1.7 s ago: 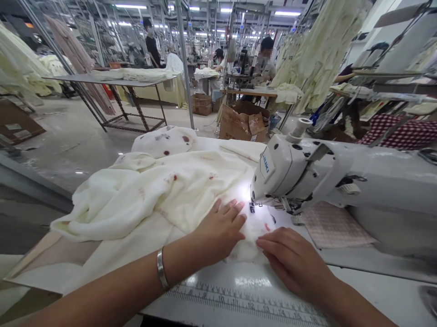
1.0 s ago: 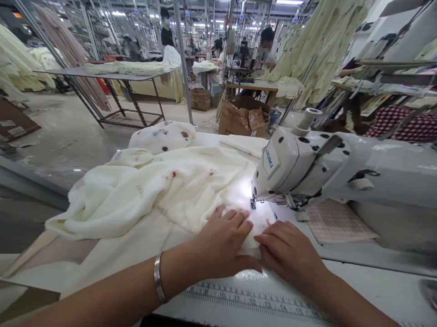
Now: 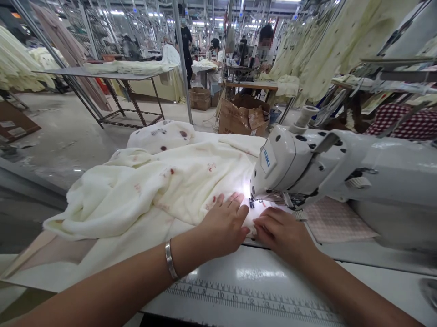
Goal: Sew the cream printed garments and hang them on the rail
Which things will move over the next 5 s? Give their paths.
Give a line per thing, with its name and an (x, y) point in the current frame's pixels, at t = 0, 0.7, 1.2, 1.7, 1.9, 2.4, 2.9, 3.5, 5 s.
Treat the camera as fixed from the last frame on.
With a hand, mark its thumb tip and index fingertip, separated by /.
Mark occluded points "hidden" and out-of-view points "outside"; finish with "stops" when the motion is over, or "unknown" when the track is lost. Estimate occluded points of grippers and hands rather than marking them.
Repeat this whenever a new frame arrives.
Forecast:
cream printed garment: (167, 193) (184, 183) (176, 185) (168, 190) (170, 192) (164, 189) (165, 188) (164, 190) (146, 214)
left hand: (247, 229)/(246, 217) (244, 177)/(249, 173) (245, 177)/(249, 167) (246, 222)/(246, 217) (247, 226)/(248, 220) (248, 217)/(250, 210) (248, 221)/(247, 220) (252, 221)/(246, 227) (245, 222)/(246, 216)

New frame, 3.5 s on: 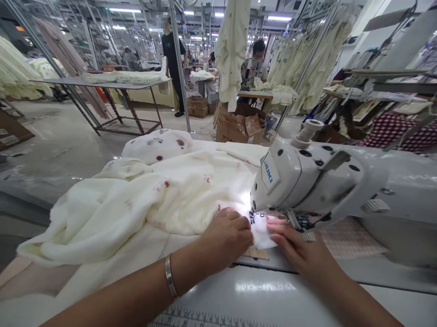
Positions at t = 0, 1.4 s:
cream printed garment: (157, 204) (136, 233)
left hand: (253, 238)/(247, 244) (245, 238)/(246, 231)
right hand: (275, 234)/(268, 231) (257, 275)/(248, 281)

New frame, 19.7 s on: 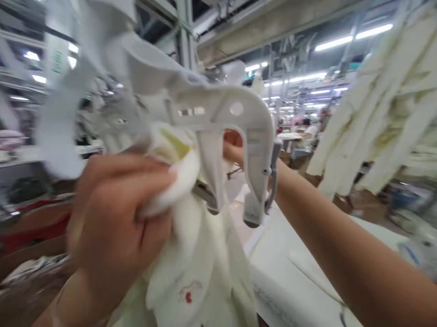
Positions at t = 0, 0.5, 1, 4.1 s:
cream printed garment: hidden (184, 245) (250, 284) (338, 280)
left hand: (167, 203)/(170, 188) outside (380, 317)/outside outside
right hand: (219, 138)/(212, 133) outside outside unknown

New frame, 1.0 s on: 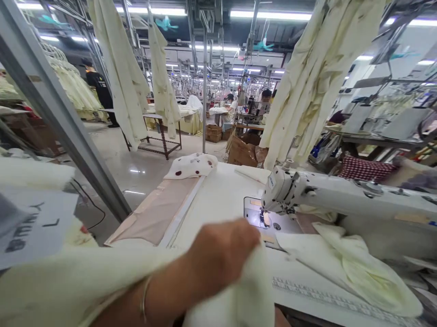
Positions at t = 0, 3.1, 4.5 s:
cream printed garment: (137, 282) (236, 219) (205, 232)
small cream fabric piece: (352, 268) (363, 243) (363, 267)
left hand: (246, 239)/(252, 249) (311, 255)/(300, 230) (240, 227)/(246, 220)
right hand: outside/(243, 286) (367, 282)/(331, 249) (325, 275)/(318, 258)

